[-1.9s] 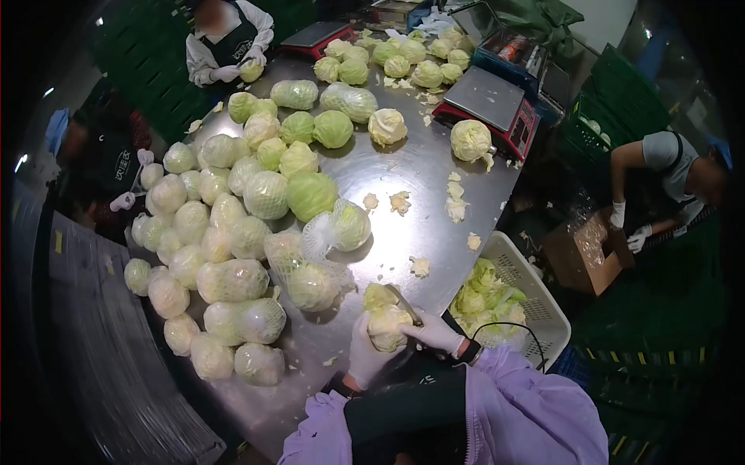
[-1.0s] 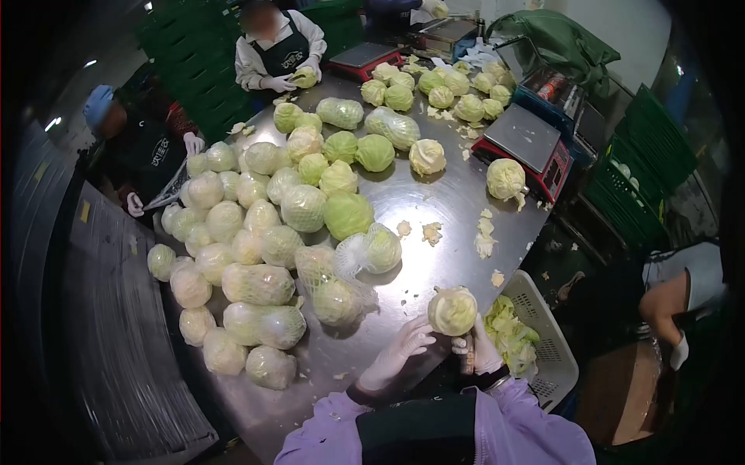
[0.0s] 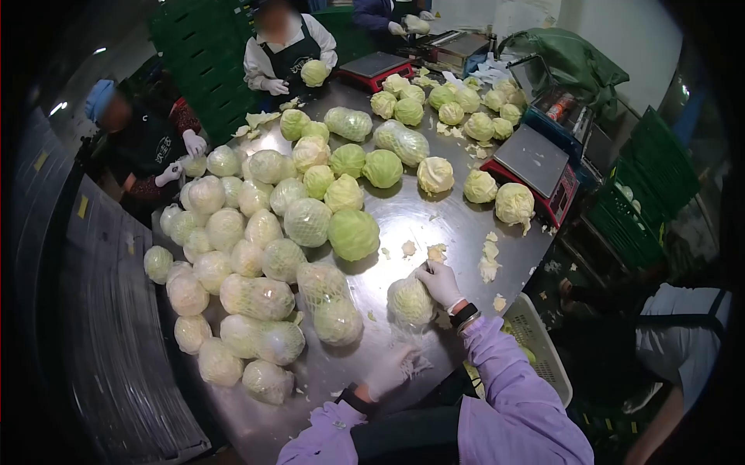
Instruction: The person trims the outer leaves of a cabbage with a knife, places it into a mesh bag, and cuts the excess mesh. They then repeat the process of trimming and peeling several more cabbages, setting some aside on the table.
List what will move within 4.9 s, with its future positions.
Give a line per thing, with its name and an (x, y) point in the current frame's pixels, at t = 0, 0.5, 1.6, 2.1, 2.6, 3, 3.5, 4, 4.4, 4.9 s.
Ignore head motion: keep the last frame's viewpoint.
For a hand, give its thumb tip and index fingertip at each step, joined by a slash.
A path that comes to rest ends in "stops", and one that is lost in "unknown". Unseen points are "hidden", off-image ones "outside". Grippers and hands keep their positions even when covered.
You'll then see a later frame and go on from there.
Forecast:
curved knife with wooden handle: (428, 270) (466, 315) (474, 347) (446, 363) (539, 367) (450, 331) (441, 345) (433, 357) (426, 367) (429, 355)
small light green cabbage: (411, 302) (429, 353) (428, 363) (402, 367) (362, 368) (357, 374) (367, 365) (401, 370) stops
white foam mesh and plastic wrap: (407, 325) (413, 344) (398, 352) (425, 371) (460, 372) (435, 384) (479, 394) (509, 390) stops
left hand: (415, 361)/(419, 347) (410, 361)/(397, 346) (377, 350)/(371, 333) (391, 373)/(408, 349) (327, 359)/(370, 347) (322, 367)/(365, 356) (366, 374)/(379, 347) (415, 382)/(394, 352) (423, 371)/(396, 352) (410, 383)/(392, 346)
right hand: (417, 274)/(420, 270) (447, 326)/(446, 331) (462, 346)/(448, 343) (441, 360)/(427, 356) (529, 364)/(528, 373) (441, 350)/(456, 316) (493, 385)/(494, 377) (479, 373)/(480, 357) (434, 382)/(434, 377) (426, 365)/(419, 355)

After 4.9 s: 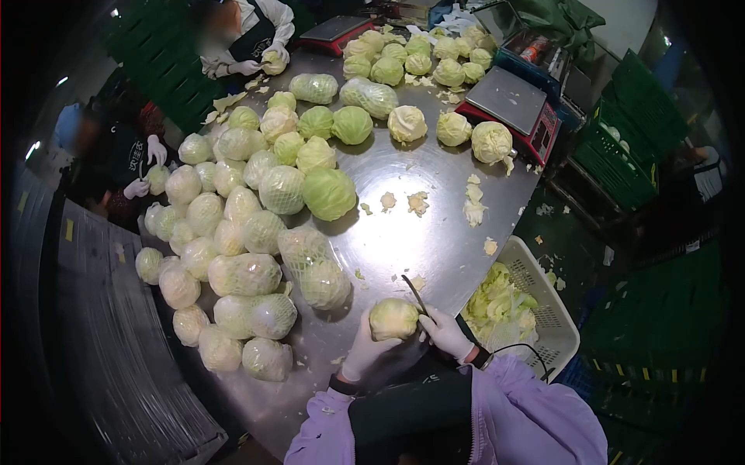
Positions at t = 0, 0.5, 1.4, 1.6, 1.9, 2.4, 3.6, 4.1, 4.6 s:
curved knife with wooden handle: (423, 308) (426, 303) (428, 309) (429, 307) (415, 303) (408, 291) (436, 284) (431, 290) (509, 287)
small light green cabbage: (393, 320) (402, 314) (396, 323) (397, 308) (399, 302) (402, 299) (395, 322) (384, 322) (377, 311)
loose outer cabbage leaves: hidden hidden hidden hidden hidden hidden (416, 297) (411, 306) (463, 306)
left hand: (404, 339)/(381, 302) (402, 338)/(379, 300) (405, 338)/(383, 305) (403, 319)/(381, 292) (409, 313)/(385, 284) (413, 309)/(401, 285) (390, 349)/(378, 309) (392, 336)/(371, 301) (345, 313)/(376, 300)
right hand: (420, 318)/(413, 309) (423, 296)/(408, 294) (420, 314)/(412, 311) (424, 311)/(418, 304) (421, 310)/(422, 288) (415, 297)/(414, 280) (427, 284)/(420, 292) (428, 291)/(423, 295) (498, 291)/(502, 282)

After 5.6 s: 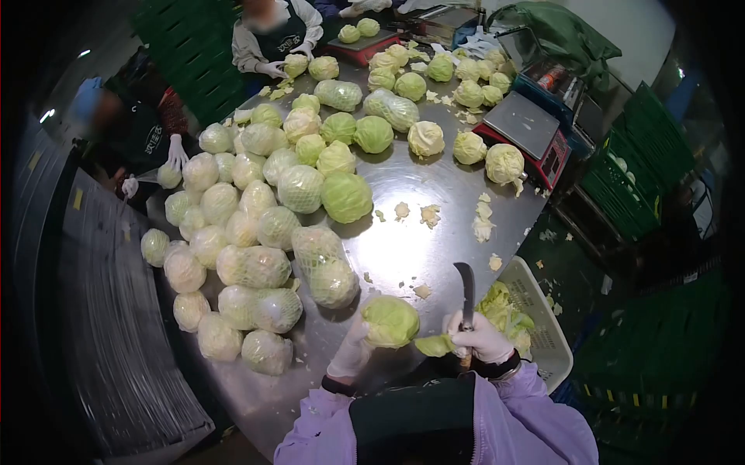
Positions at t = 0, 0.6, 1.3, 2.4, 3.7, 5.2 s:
curved knife with wooden handle: (468, 313) (423, 311) (413, 302) (432, 306) (422, 309) (404, 291)
small light green cabbage: (389, 321) (400, 323) (403, 312) (407, 313) (386, 321) (446, 160)
left hand: (373, 326)/(380, 299) (415, 340)/(390, 302) (422, 325)/(394, 295) (421, 324)/(400, 300) (397, 329)/(385, 307) (329, 289)/(301, 272)
right hand: (448, 333)/(449, 333) (424, 322)/(422, 312) (417, 308)/(417, 297) (434, 311)/(439, 287) (417, 316)/(417, 303) (396, 286)/(391, 281)

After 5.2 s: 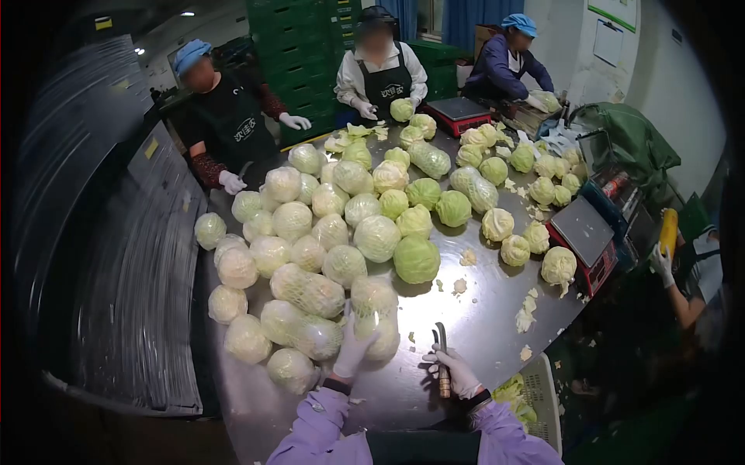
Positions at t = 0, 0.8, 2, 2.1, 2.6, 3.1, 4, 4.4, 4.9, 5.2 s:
curved knife with wooden handle: (443, 358) hidden (463, 402) (462, 414) (478, 392) (460, 389) (463, 388) (440, 406) (469, 368) (455, 375)
large green cabbage: (416, 259) (411, 261) (438, 395) (441, 396) (435, 393) (436, 388) (428, 391) (408, 402) (398, 402) (431, 396)
large green cabbage leaves: hidden hidden hidden hidden hidden hidden hidden hidden (472, 393) (511, 396)
left hand: (378, 336)/(356, 313) (405, 361)/(401, 342) (440, 415)/(431, 370) (445, 416)/(439, 371) (442, 414)/(431, 369) (447, 409)/(436, 365) (433, 415)/(427, 370) (422, 410)/(404, 379) (403, 409)/(396, 377) (433, 409)/(428, 373)
right hand: (440, 352)/(434, 346) (408, 259)/(411, 233) (451, 417)/(453, 410) (453, 423)/(456, 413) (474, 417)/(483, 399) (462, 411)/(466, 408) (456, 404)/(459, 400) (434, 407)/(441, 388) (461, 376)/(463, 371) (459, 397)/(468, 377)

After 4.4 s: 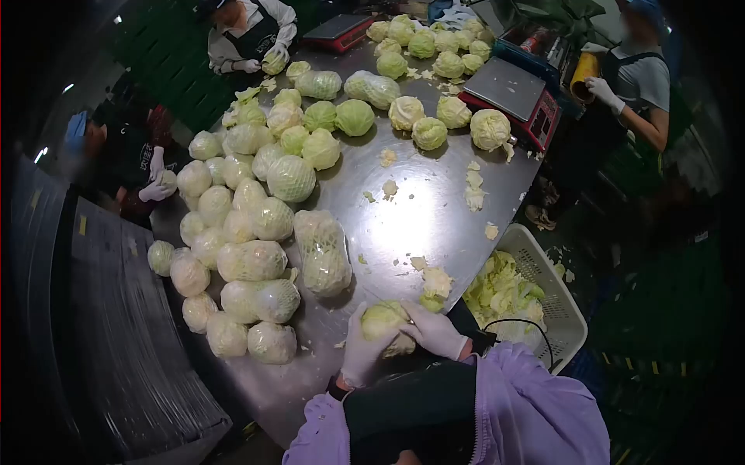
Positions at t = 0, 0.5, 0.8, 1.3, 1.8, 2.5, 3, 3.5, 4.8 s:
curved knife with wooden handle: (410, 321) (432, 268) (405, 283) (462, 266) (430, 261) (427, 269) (426, 269) (425, 269) (511, 274)
large green cabbage: (385, 327) (376, 331) (402, 312) (400, 319) (398, 309) (398, 302) (396, 314) (389, 329) (355, 309)
large green cabbage leaves: hidden (414, 299) (411, 298) (411, 298) (411, 298) (411, 298) (411, 298) (410, 302) (465, 287)
left hand: (393, 332)/(363, 306) (373, 338)/(356, 307) (400, 327)/(382, 290) (396, 338)/(373, 302) (400, 324)/(378, 285) (400, 311)/(366, 286) (392, 331)/(367, 301) (379, 356)/(370, 310) (376, 327)/(364, 302)
right hand: (403, 325)/(403, 301) (427, 280)/(428, 273) (420, 305)/(421, 279) (450, 282)/(456, 262) (420, 285)/(423, 274) (430, 281)/(430, 276) (423, 291)/(434, 264) (421, 279)/(428, 274) (510, 289)/(517, 276)

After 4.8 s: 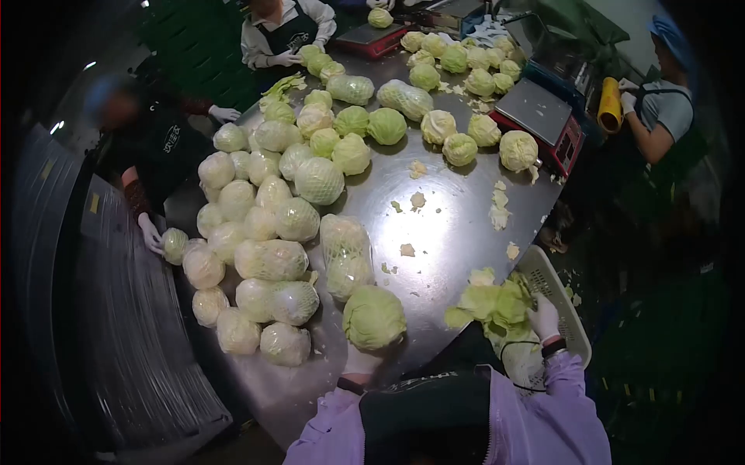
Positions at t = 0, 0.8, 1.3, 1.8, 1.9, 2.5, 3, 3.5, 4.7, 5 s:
curved knife with wooden handle: (527, 294) (486, 258) (455, 200) (426, 120) (409, 118) (445, 148) (386, 109) (347, 100) (359, 143) (327, 131)
large green cabbage: (374, 317) (474, 222) (460, 172) (423, 104) (413, 107) stops
round green cabbage: (387, 127) (387, 127) (387, 127) (387, 127) (384, 124) (396, 144) (350, 137) stops
round green cabbage: (353, 122) (353, 122) (353, 122) (353, 122) (353, 122) (353, 122) (353, 122) (350, 124) (381, 244) (381, 244)
plastic-wrapped pair of cabbages: (346, 256) (346, 256) (346, 256) (346, 256) (346, 256) (346, 256) (346, 256) (346, 256) (256, 264) (232, 259)
left hand: (396, 337)/(386, 311) (400, 301)/(408, 297) (377, 302)/(387, 300) (370, 298)/(379, 295) (371, 297)/(380, 295) (382, 290)/(388, 282) (344, 267)/(365, 262) (390, 254)/(369, 234) (230, 268)/(246, 254) (234, 275)/(229, 280)
right hand: (526, 309)/(533, 296) (499, 226)/(475, 237) (459, 172)/(469, 177) (415, 108)/(414, 107) (393, 119)/(398, 113) (441, 149)/(441, 144) (382, 116)/(378, 109) (345, 111)/(341, 114) (348, 150)/(345, 148) (318, 147)/(329, 125)

